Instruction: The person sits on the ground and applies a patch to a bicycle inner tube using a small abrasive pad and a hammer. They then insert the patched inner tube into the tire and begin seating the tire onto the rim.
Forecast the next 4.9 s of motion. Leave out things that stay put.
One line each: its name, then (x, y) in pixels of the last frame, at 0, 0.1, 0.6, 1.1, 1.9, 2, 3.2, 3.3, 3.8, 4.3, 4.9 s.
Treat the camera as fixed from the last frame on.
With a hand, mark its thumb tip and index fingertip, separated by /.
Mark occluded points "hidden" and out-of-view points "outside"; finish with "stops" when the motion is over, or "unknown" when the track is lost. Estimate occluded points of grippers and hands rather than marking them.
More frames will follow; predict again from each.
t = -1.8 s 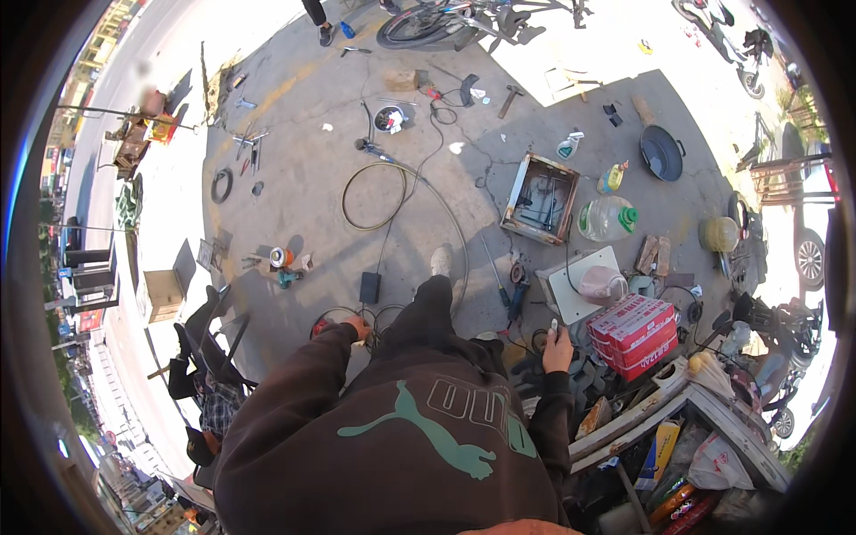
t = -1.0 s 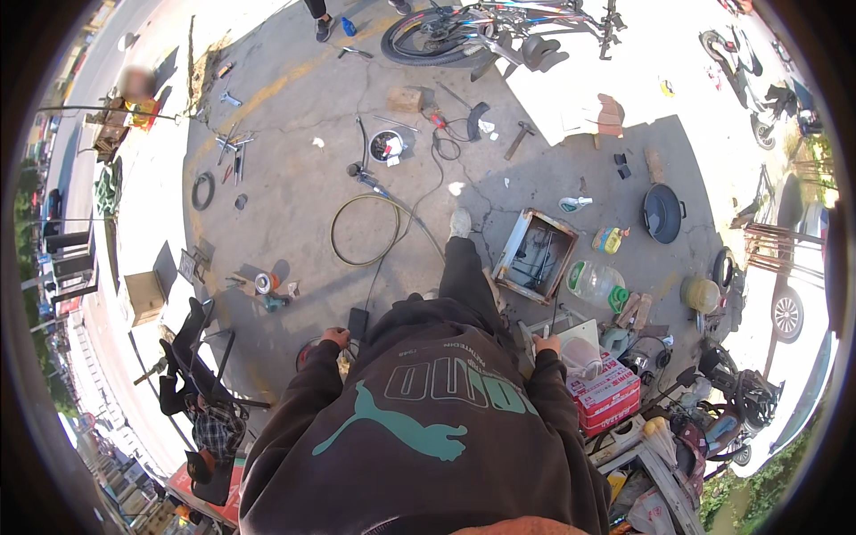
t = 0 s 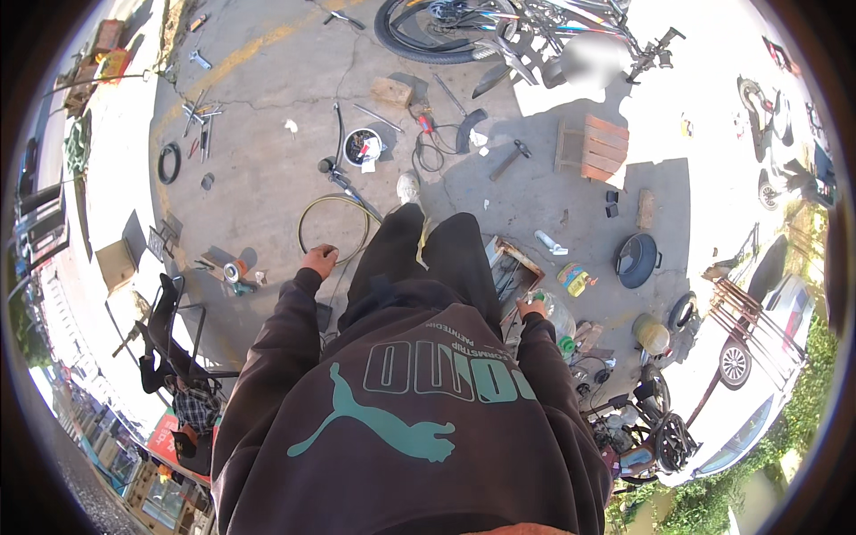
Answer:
small white glue tube: (528, 297) (531, 299) (487, 184) (483, 173) (401, 136) stops
orange tire patch: (486, 205) (486, 205) (486, 205) (486, 205) (486, 205) (486, 205) (486, 205) (486, 205) (485, 146) (428, 93) (424, 82)
left hand: (335, 250)/(333, 250) (336, 239)/(334, 240) (373, 233)/(373, 232) (445, 193)/(446, 201) (427, 113)/(422, 107) (432, 117)/(428, 110) (441, 125)/(442, 124) (442, 126)/(443, 124) (449, 131)/(448, 125) (418, 95)/(422, 96) (414, 83)/(415, 83)
right hand: (514, 298)/(530, 303) (517, 299)/(532, 305) (486, 188)/(486, 190) (476, 166)/(479, 170) (382, 168)/(369, 164) (377, 172)/(365, 170) (494, 147)/(496, 143) (497, 154)/(500, 149) (483, 153)/(485, 148) (429, 93)/(429, 93) (426, 78)/(427, 79)

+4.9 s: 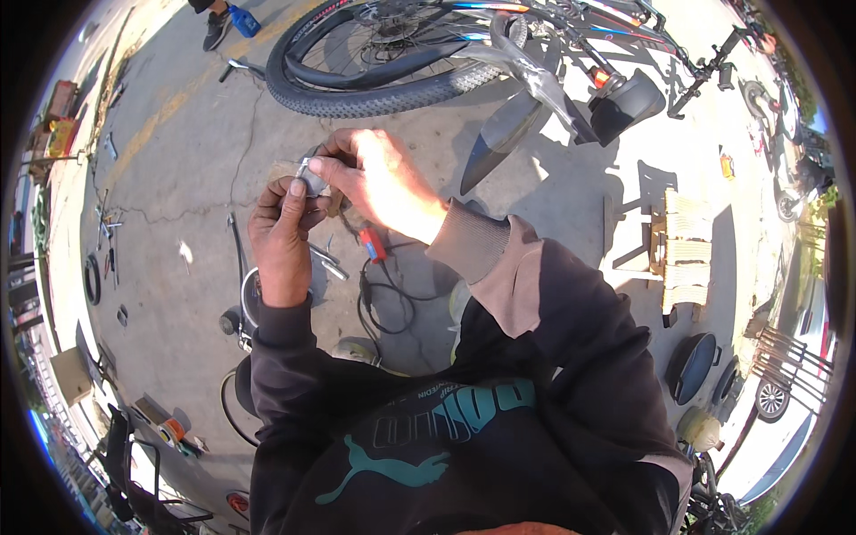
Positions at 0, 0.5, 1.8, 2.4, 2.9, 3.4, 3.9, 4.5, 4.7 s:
orange tire patch: (312, 178) (243, 219) (241, 208) (241, 207) (244, 213) (243, 213) (246, 208) (251, 217) (250, 217)
left hand: (293, 183)/(301, 183) (234, 202)/(269, 194) (284, 211)/(271, 203) (275, 206)/(279, 193) (276, 207)/(270, 188) (285, 209)/(274, 191) (278, 207)/(269, 192) (270, 205)/(292, 199) (263, 202)/(287, 195)
right hand: (315, 166)/(324, 166) (278, 184)/(290, 187) (280, 190)/(289, 180) (277, 182)/(275, 167) (288, 197)/(286, 154) (291, 188)/(291, 145) (296, 177)/(297, 139) (299, 180)/(287, 146) (291, 182)/(285, 145)

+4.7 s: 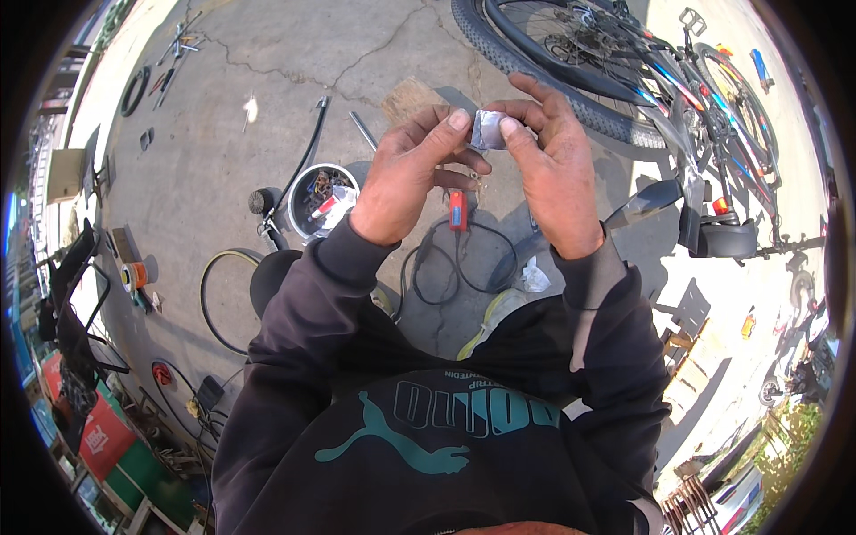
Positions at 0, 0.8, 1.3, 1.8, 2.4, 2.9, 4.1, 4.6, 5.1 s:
orange tire patch: (488, 130) (472, 124) (477, 129) (480, 127) (491, 127) (490, 135) (468, 118) stops
left hand: (462, 117)/(475, 125) (463, 125)/(463, 124) (468, 130)/(470, 130) (467, 122)/(475, 133) (489, 136)/(470, 144) (481, 128)/(486, 150) (440, 103)/(457, 125) (447, 104)/(470, 119) (442, 102)/(460, 125)
right hand: (506, 121)/(510, 80) (482, 132)/(479, 128) (484, 130)/(484, 137) (492, 123)/(477, 133) (501, 131)/(495, 135) (502, 130)/(495, 142) (525, 122)/(507, 124) stops

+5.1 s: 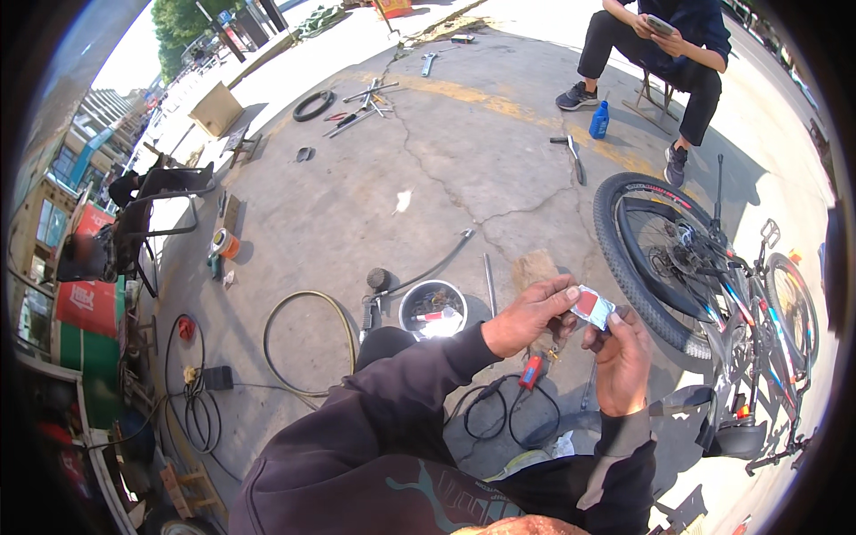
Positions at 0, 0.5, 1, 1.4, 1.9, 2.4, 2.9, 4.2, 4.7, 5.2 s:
orange tire patch: (586, 304) (584, 302) (583, 301) (583, 301) (582, 300) (578, 299) (578, 296) (581, 265) (613, 298) (604, 283)
silver foil patch backing: (603, 313) (602, 312) (601, 313) (601, 312) (601, 313) (598, 311) (601, 310) (665, 417) hidden hidden
left hand: (578, 287)/(579, 305) (577, 286)/(578, 304) (575, 286)/(579, 301) (574, 284)/(575, 301) (571, 284)/(577, 299) (569, 280)/(573, 297) (569, 280)/(569, 295) (562, 252)/(571, 272) (599, 282)/(605, 303) (585, 274)/(598, 286)
right hand: (616, 316)/(609, 312) (615, 314)/(607, 315) (615, 314)/(609, 316) (617, 315)/(609, 316) (617, 315)/(609, 315) (616, 314)/(608, 315) (619, 313)/(609, 316) (665, 422)/(666, 422) (644, 534)/(646, 530) (645, 310)/(614, 297)

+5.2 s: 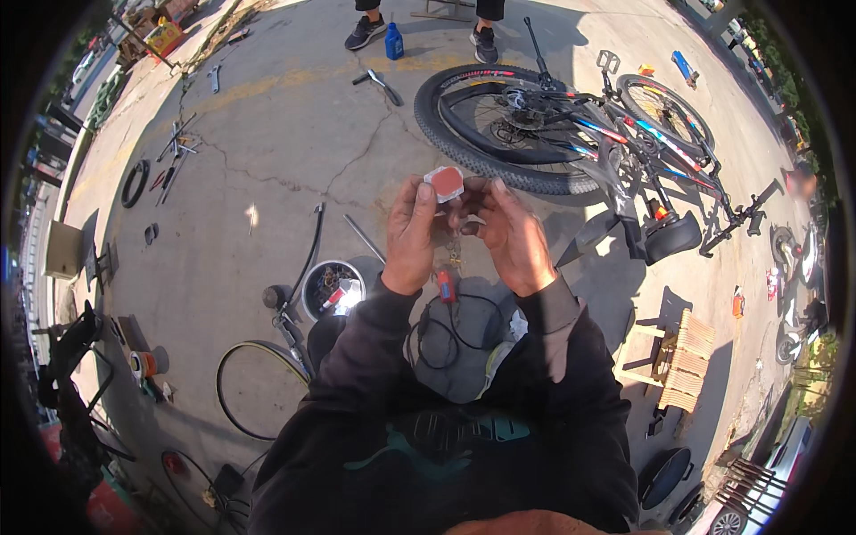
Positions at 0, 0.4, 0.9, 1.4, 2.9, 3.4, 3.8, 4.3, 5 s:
orange tire patch: (445, 182) (451, 188) (462, 192) (443, 200) (645, 209) (612, 135) (566, 125) (540, 144) (514, 140)
black bicycle inner tube: (613, 185) (613, 185) (613, 185) (613, 185) (630, 185) (598, 161) (547, 179) (535, 190) (504, 175)
left hand: (423, 185)/(443, 187) (425, 194)/(446, 190) (431, 196)/(452, 194) (403, 197)/(437, 193) (583, 180)/(583, 175) (557, 201)/(558, 180) (529, 233)/(526, 206) (532, 237)/(530, 196) (502, 219)/(499, 181)
right hand: (498, 182)/(464, 187) (484, 190)/(466, 188) (487, 193)/(472, 198) (466, 198)/(454, 205) (649, 218)/(647, 210) (627, 142)/(617, 136) (592, 133)/(577, 124) (565, 147)/(554, 145) (539, 137)/(528, 138)

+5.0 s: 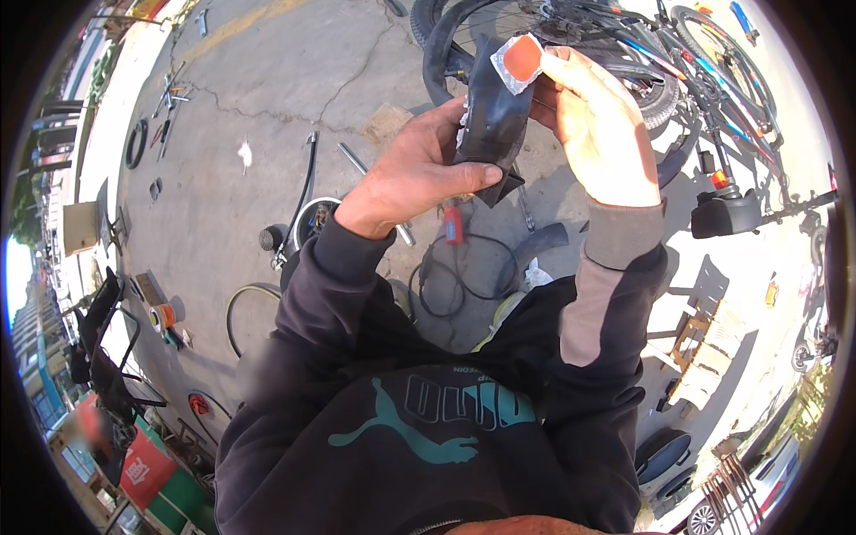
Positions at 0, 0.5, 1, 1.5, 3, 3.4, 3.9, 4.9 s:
orange tire patch: (520, 60) (488, 45) (491, 77) (546, 43) (719, 134) (679, 113) (712, 89) (666, 81)
black bicycle inner tube: (492, 118) (439, 133) (404, 171) (493, 141) (781, 234) (682, 134) (643, 61) (605, 52)
left hand: (499, 178)/(502, 118) (469, 166)/(486, 109) (460, 176)/(480, 100) (486, 156)/(494, 127) (591, 145)/(610, 77) (571, 141)/(596, 83) (544, 114)/(567, 72) (539, 97)/(555, 74)
right hand: (560, 57)/(544, 57) (534, 53)/(512, 47) (525, 67)/(496, 73) (594, 53)/(550, 37) (721, 133)/(709, 128) (696, 113)/(683, 111) (723, 110)/(693, 77) (672, 79)/(654, 56)

